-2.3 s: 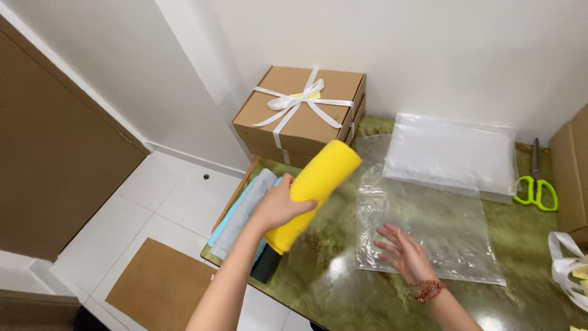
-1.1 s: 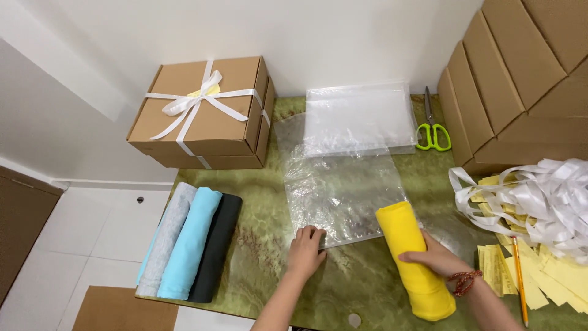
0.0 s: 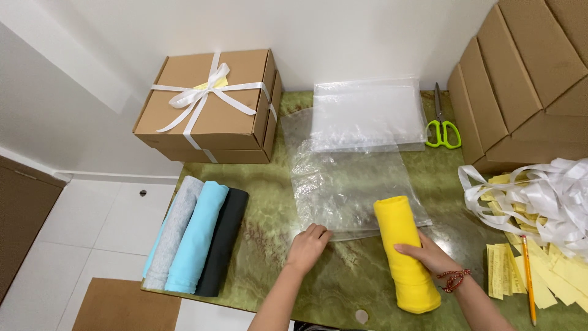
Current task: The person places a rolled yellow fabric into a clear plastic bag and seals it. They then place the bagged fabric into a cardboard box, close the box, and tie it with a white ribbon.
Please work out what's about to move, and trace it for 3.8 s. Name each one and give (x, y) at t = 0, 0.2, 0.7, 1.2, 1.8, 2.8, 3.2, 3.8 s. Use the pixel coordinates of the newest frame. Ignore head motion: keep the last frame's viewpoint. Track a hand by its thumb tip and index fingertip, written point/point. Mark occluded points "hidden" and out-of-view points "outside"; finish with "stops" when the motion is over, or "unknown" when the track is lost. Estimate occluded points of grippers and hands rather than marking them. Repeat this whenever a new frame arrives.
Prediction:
rolled yellow fabric: (406, 254) (394, 262) (380, 271) (370, 223) (356, 192) (364, 204) (368, 231) (364, 240)
clear plastic bag: (351, 182) (353, 181) (349, 178) (349, 187) (357, 195) (363, 210) (367, 232) (370, 237)
left hand: (318, 242)/(328, 232) (314, 238)/(330, 213) (313, 238)/(329, 211) (307, 248)/(329, 227) (313, 264)/(338, 242) (314, 247)/(316, 256) (309, 269)/(312, 275) (319, 274)/(318, 278)
right hand: (396, 246)/(397, 228) (381, 259)/(378, 238) (362, 262)/(360, 252) (373, 199)/(371, 206) (363, 187)/(404, 185) (406, 244)/(435, 228) (404, 278)/(443, 262) (356, 255)/(368, 224)

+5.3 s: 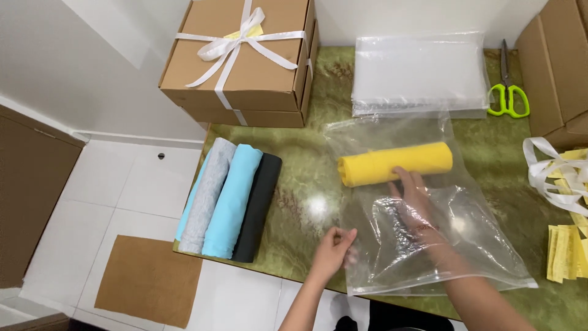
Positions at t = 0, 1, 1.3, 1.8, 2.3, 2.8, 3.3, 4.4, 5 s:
rolled yellow fabric: (395, 164) (385, 143) stops
clear plastic bag: (413, 213) (409, 214) (401, 208) (395, 211) (405, 219) (401, 203) (402, 209) (394, 217) (400, 223)
left hand: (355, 231)/(349, 240) (350, 249)/(352, 251) (339, 241)/(341, 246) (333, 245)/(318, 230) (353, 200)/(340, 172) (366, 192)/(359, 167) (365, 197)/(356, 172) (340, 237)/(327, 212) (376, 253)/(374, 239)
right hand: (389, 185)/(392, 171) (427, 205)/(451, 176) (438, 266)/(450, 237) (467, 295)/(461, 310) (421, 187)/(421, 168) (390, 185)/(391, 162) (370, 190)/(369, 173) (438, 237)/(449, 215) (476, 260)/(461, 261)

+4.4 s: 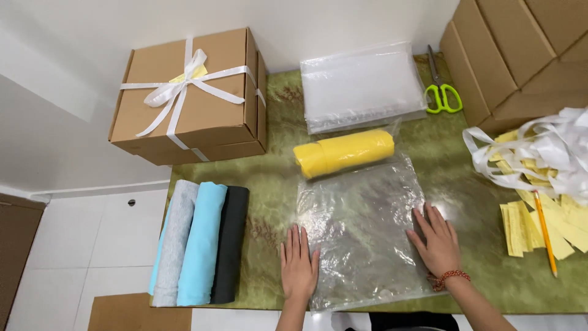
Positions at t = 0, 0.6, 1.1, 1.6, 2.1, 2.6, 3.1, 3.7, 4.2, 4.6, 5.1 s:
clear plastic bag: (363, 221) (369, 225) (348, 221) (345, 218) (348, 214) (349, 218) (359, 205) (362, 218) (370, 222) (367, 227) (368, 218)
left hand: (318, 250)/(301, 227) (352, 259)/(349, 246) (399, 244)/(393, 232) (391, 226)/(390, 219) (398, 223)/(395, 229) (401, 221)/(401, 230) (341, 268)/(339, 266) (308, 269)/(310, 271) (310, 294)/(308, 295) (295, 250)/(299, 244) (302, 220)/(301, 221)
right hand: (408, 231)/(414, 207) (445, 247)/(433, 250) (407, 229)/(403, 226) (397, 219)/(394, 222) (403, 213)/(400, 217) (404, 208)/(400, 215) (445, 192)/(439, 201) (458, 226)/(454, 246) (470, 229)/(461, 250) (441, 242)/(439, 242) (419, 198)/(427, 194)

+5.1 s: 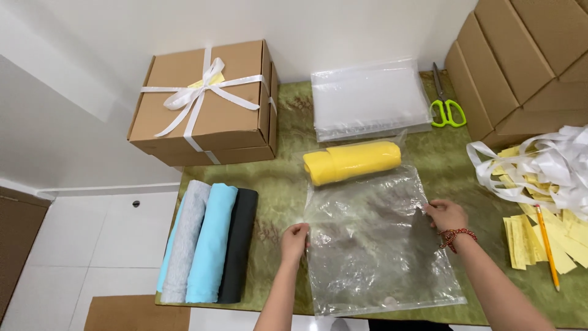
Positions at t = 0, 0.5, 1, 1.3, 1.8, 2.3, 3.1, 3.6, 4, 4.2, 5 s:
rolled yellow fabric: (352, 162) (352, 162) (349, 145) (350, 143) (355, 186) (353, 207) stops
clear plastic bag: (372, 225) (369, 220) (355, 155) (355, 144) (363, 213) (359, 228) (356, 243) (363, 230) stops
left hand: (307, 225)/(306, 226) (305, 217)/(306, 221) (287, 137)/(291, 144) (287, 131)/(289, 139) (289, 240)/(292, 245) (298, 260)/(297, 269) (295, 280)/(295, 286) (317, 233)/(314, 226) (464, 121)/(467, 112) outside unknown
right hand: (423, 208)/(431, 204) (427, 204)/(429, 204) (434, 125)/(429, 133) (437, 116)/(429, 123) (441, 235)/(435, 238) (428, 245)/(425, 247) (426, 255)/(425, 259) (484, 215)/(480, 210) outside outside outside

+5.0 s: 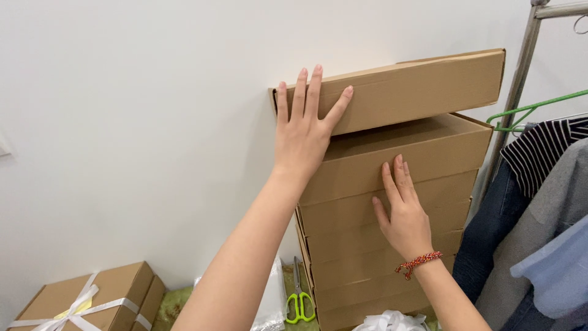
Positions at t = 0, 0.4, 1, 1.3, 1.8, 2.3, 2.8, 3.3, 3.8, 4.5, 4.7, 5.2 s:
plain brown cardboard box: (390, 94) (371, 95) (214, 146) (208, 248) (223, 329) outside outside outside (227, 314) (227, 308) (221, 309) (219, 307)
left hand: (320, 123)/(348, 87) (300, 134)/(320, 110) (60, 254)/outside outside outside outside outside outside (120, 273)/(131, 242) outside outside outside
right hand: (376, 199)/(384, 165) (375, 209)/(383, 171) (275, 251)/(265, 243) (254, 300)/(231, 300) outside outside outside outside outside outside outside outside

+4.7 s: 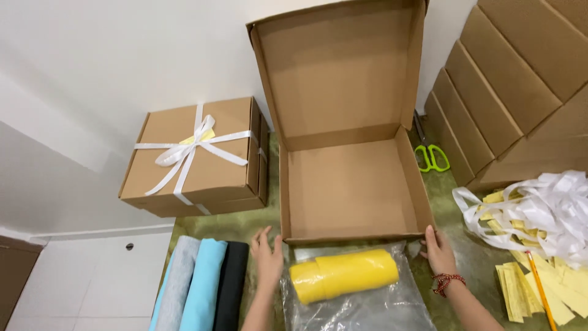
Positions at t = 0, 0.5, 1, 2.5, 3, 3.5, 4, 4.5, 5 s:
rolled yellow fabric: (344, 275) (345, 274) (344, 284) (350, 182) (349, 184) (349, 184) hidden hidden hidden
clear plastic bag: (354, 296) (356, 300) (356, 304) (356, 209) (355, 211) (355, 211) (355, 211) hidden hidden
plain brown cardboard box: (347, 147) (348, 145) (348, 145) (348, 145) (347, 142) (351, 147) (361, 183) (358, 199) (357, 200)
left hand: (278, 237)/(272, 228) (290, 273)/(284, 274) (308, 292)/(290, 275) (316, 174)/(298, 177) (293, 216)/(274, 201) (286, 223)/(280, 216) (268, 220)/(271, 210) (278, 240)/(276, 228) (284, 245)/(279, 235)
right hand: (428, 227)/(426, 230) (392, 247)/(394, 262) (389, 273)/(401, 258) (390, 166)/(399, 161) (401, 100)/(411, 84) (419, 132)/(422, 122) (443, 197)/(446, 194) (435, 261)/(451, 229) (456, 269)/(447, 244)

